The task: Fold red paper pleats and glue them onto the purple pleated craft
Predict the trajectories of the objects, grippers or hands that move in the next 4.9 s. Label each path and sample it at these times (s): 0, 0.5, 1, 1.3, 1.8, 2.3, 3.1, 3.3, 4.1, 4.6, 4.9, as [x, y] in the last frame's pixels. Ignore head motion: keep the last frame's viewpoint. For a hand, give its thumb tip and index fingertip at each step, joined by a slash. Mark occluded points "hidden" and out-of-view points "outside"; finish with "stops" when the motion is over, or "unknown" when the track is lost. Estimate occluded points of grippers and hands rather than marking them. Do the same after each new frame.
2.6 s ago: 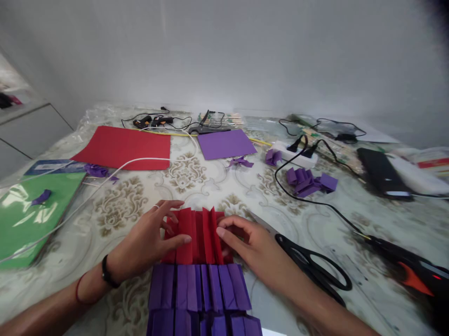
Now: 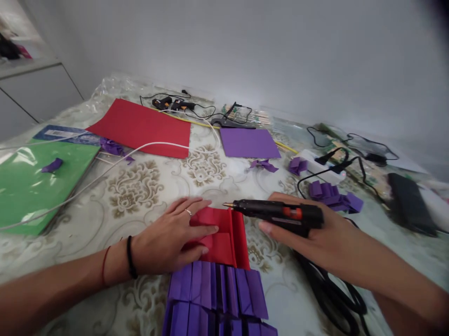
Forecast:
black and orange hot glue gun: [284, 214] [249, 211] [251, 210] [253, 212] [250, 212] [243, 214] [255, 237] [257, 243] [265, 251] [270, 257] [286, 235]
left hand: [202, 245]/[221, 231] [202, 243]/[213, 229] [204, 241]/[208, 234] [204, 242]/[208, 235] [204, 239]/[204, 229] [204, 240]/[202, 230] [197, 231]/[200, 222] [196, 230]/[199, 222] [192, 238]/[194, 228] stops
right hand: [253, 217]/[260, 223] [229, 217]/[244, 225] [231, 215]/[243, 223] [235, 216]/[247, 226] [234, 214]/[246, 226] [231, 216]/[240, 228] [240, 234]/[247, 249] [240, 240]/[247, 253] unknown

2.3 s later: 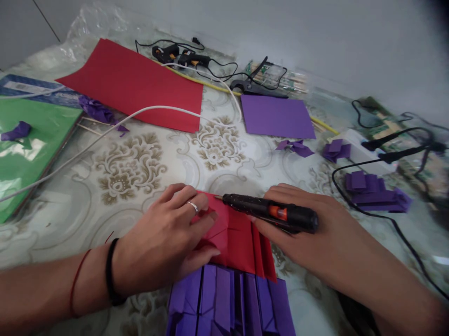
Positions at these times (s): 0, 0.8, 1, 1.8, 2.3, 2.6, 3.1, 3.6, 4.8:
black and orange hot glue gun: [272, 212] [285, 242] [287, 251] [296, 262] [301, 270] [332, 245] [382, 204] [357, 201] [336, 203]
red pleated paper: [232, 235] [230, 232] [231, 227] [228, 229] [229, 231] [230, 235] [238, 238] [242, 241] [220, 228]
left hand: [217, 239]/[213, 225] [208, 229]/[212, 217] [206, 226]/[210, 215] [200, 235]/[203, 224] [202, 234]/[203, 223] [201, 234]/[201, 224] [214, 254]/[254, 239] [214, 254]/[222, 250] [205, 233]/[228, 210]
right hand: [254, 212]/[268, 229] [267, 237]/[277, 258] [267, 245]/[278, 266] unknown

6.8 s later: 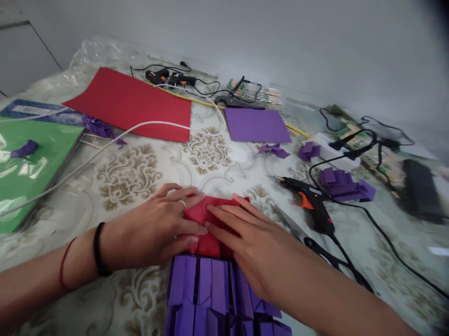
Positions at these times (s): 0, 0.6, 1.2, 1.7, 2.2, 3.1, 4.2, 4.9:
left hand: [197, 236]/[206, 234] [201, 244]/[201, 222] [196, 228]/[226, 211] [188, 212]/[202, 221] [201, 240]/[201, 245] [188, 249]/[183, 240] [172, 214]/[187, 214] [165, 229]/[180, 237]
right hand: [227, 247]/[203, 229] [233, 260]/[206, 258] [243, 241]/[216, 238] [220, 242]/[208, 242] [212, 251]/[214, 252] [205, 249]/[200, 254] [307, 192]/[320, 209] unknown

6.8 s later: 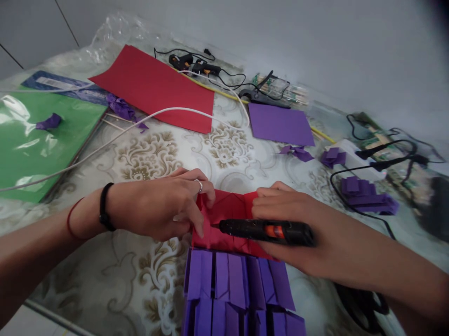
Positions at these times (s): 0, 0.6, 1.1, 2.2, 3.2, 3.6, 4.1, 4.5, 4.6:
black and orange hot glue gun: [267, 231] [266, 208] [267, 196] [393, 221] [339, 203] stops
red pleated paper: [228, 217] [232, 229] [235, 225] [237, 225] [237, 222] [235, 216] stops
left hand: [186, 222]/[202, 246] [187, 222]/[201, 245] [187, 222]/[201, 244] [191, 221]/[204, 245] [206, 220]/[211, 205] [202, 223]/[210, 205] [210, 220]/[212, 205] [214, 199]/[218, 176] [214, 196]/[218, 174]
right hand: [252, 236]/[268, 247] [253, 214]/[277, 224] [257, 203]/[279, 212] [308, 222]/[321, 214] [333, 239]/[314, 226] [234, 268]/[210, 250] [220, 264]/[208, 241] [215, 263]/[210, 245] [213, 264]/[209, 246]

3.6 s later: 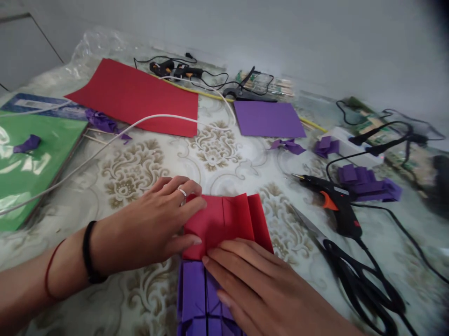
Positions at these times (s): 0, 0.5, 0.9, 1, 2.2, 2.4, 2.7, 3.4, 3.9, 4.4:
red pleated paper: [224, 222] [226, 223] [225, 222] [225, 222] [227, 221] [226, 217] [226, 218] [217, 225] [220, 227] [246, 231]
left hand: [193, 233]/[199, 213] [200, 229]/[201, 213] [202, 207]/[205, 181] [202, 203]/[204, 180] [202, 204]/[207, 200] [204, 206]/[207, 201] [210, 207]/[207, 200] [188, 213]/[194, 223] [194, 236]/[211, 223] [224, 237]/[246, 219]
right hand: [222, 283]/[201, 262] [211, 278]/[200, 252] [206, 277]/[201, 257] [204, 278]/[201, 258] [232, 273]/[200, 244] [238, 270]/[201, 241] [241, 269]/[204, 238] [250, 266]/[217, 241] [259, 251]/[229, 241] [283, 239]/[263, 231]

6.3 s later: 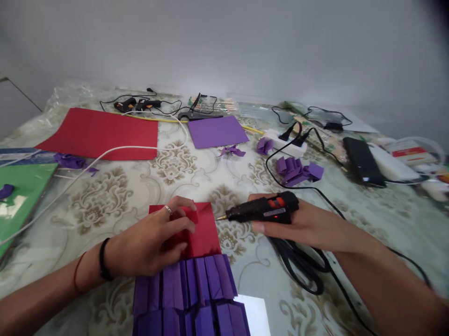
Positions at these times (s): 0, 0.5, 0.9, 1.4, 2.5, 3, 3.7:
black and orange hot glue gun: [265, 209] [248, 232] [248, 236] [248, 237] [242, 214] [236, 208] [241, 221]
left hand: [181, 241]/[195, 239] [177, 235]/[192, 234] [175, 237]/[187, 245] [178, 236]/[191, 245] [178, 235]/[192, 242] [177, 236]/[191, 243] [180, 237]/[188, 243]
right hand: [251, 226]/[249, 222] [233, 246]/[249, 245] [233, 251]/[250, 250] [236, 250]/[252, 247] [223, 222]/[231, 226] [221, 216]/[226, 221] [227, 234]/[242, 235]

